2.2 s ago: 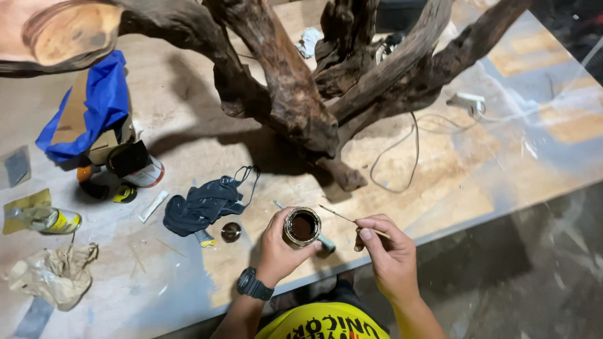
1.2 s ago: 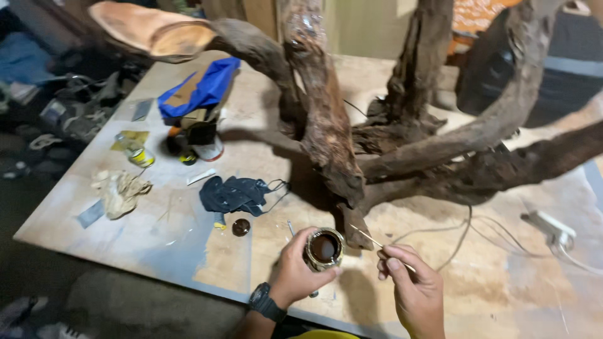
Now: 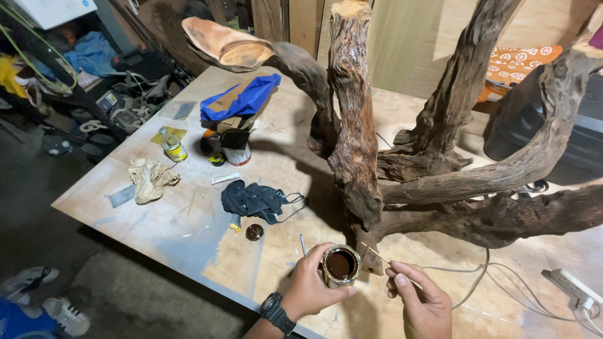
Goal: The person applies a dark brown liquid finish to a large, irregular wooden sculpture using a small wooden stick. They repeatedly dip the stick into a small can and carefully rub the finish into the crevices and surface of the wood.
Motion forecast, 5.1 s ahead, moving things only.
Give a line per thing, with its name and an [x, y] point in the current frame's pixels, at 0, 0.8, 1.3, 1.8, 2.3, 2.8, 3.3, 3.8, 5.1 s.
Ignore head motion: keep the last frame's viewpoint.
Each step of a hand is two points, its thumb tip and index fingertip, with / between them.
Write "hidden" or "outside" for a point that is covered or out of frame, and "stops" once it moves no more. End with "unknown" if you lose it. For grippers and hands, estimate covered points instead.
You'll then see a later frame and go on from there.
left hand: [352, 289]/[339, 246] [361, 299]/[346, 257] [374, 310]/[363, 264] [373, 337]/[365, 290] [373, 337]/[367, 291] [378, 327]/[374, 283] [393, 322]/[391, 275] [396, 306]/[393, 263] [384, 318]/[382, 274]
right hand: [398, 276]/[394, 265] [405, 289]/[398, 278] [426, 304]/[422, 290] [467, 309]/[459, 299] [465, 305]/[458, 295] [465, 305]/[469, 302] [510, 300]/[511, 277] [573, 226]/[565, 222] [528, 269]/[518, 265]

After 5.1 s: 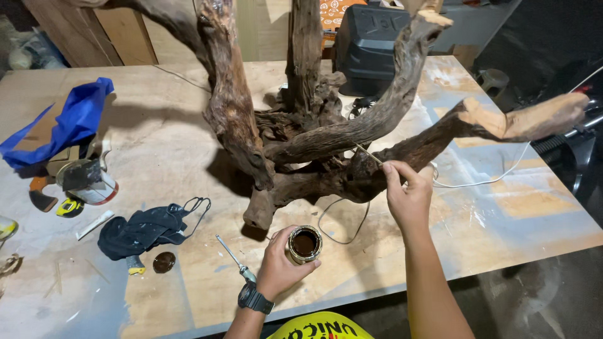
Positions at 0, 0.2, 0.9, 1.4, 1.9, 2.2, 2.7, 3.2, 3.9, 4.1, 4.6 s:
left hand: [316, 262]/[299, 228] [316, 260]/[300, 225] [312, 243]/[292, 208] [309, 251]/[291, 218] [305, 261]/[283, 228] [299, 269]/[282, 232] [290, 270]/[282, 229] [286, 258]/[287, 218] [285, 256]/[291, 218] [286, 256]/[292, 217] [290, 251]/[294, 213]
right hand: [389, 167]/[382, 167] [389, 179]/[381, 180] [375, 194]/[370, 194] [377, 201]/[372, 200] [350, 246]/[346, 243] [355, 242]/[355, 239] [356, 247]/[355, 240] [334, 253]/[334, 249] [297, 230]/[296, 232] [298, 230]/[297, 232] [317, 227]/[310, 227]

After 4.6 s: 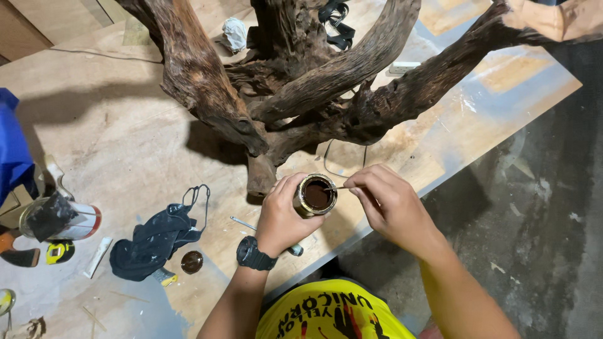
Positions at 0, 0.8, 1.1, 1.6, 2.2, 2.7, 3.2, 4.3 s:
left hand: [321, 213]/[312, 175] [331, 189]/[315, 151] [336, 182]/[320, 143] [331, 193]/[314, 155] stops
right hand: [351, 185]/[344, 187] [390, 153]/[384, 150] [390, 149]/[384, 147] [370, 132]/[370, 124] [365, 129]/[363, 122] stops

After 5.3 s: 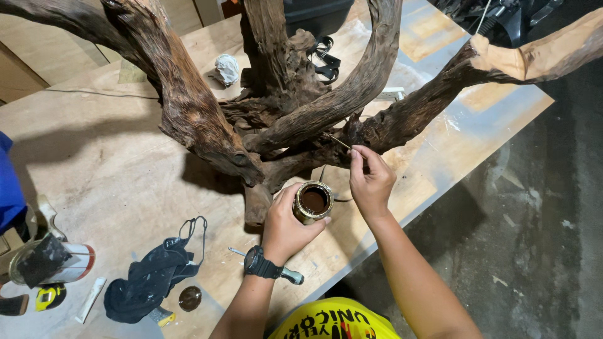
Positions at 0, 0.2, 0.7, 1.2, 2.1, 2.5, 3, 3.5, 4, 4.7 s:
left hand: [327, 219]/[309, 182] [327, 219]/[309, 183] [326, 219]/[308, 182] [327, 220]/[309, 183] [326, 219]/[309, 183] [323, 219]/[306, 185] [316, 220]/[301, 186] [311, 220]/[297, 185] stops

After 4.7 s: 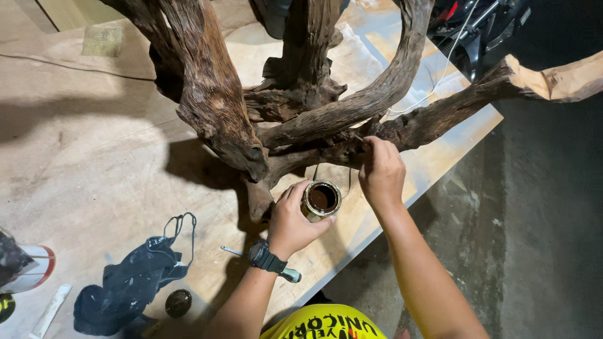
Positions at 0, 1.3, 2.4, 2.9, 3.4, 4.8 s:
left hand: [325, 218]/[313, 183] [333, 216]/[317, 180] [325, 245]/[307, 209] [325, 265]/[306, 230] [351, 270]/[327, 240] [400, 292]/[374, 264]
right hand: [370, 148]/[365, 141] [373, 160]/[368, 144] [366, 227]/[365, 222] [370, 239]/[370, 233] [402, 243]/[396, 228] [448, 262]/[439, 253]

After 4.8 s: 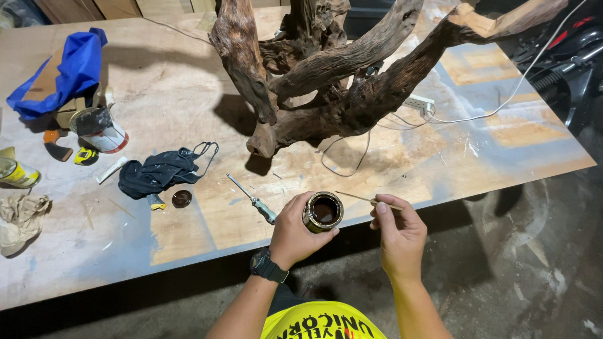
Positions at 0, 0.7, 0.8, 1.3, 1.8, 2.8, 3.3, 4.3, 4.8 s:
left hand: [336, 229]/[318, 194] [330, 220]/[315, 184] [331, 221]/[318, 184] [335, 220]/[321, 184] [327, 211]/[314, 177] [295, 154]/[280, 128] [292, 149]/[274, 125] stops
right hand: [380, 205]/[377, 198] [363, 194]/[357, 193] [362, 193]/[356, 192] [353, 195]/[347, 194] [346, 186]/[340, 185] [324, 131]/[325, 130] [317, 125]/[317, 126] [302, 124]/[303, 123] [302, 125]/[302, 125]

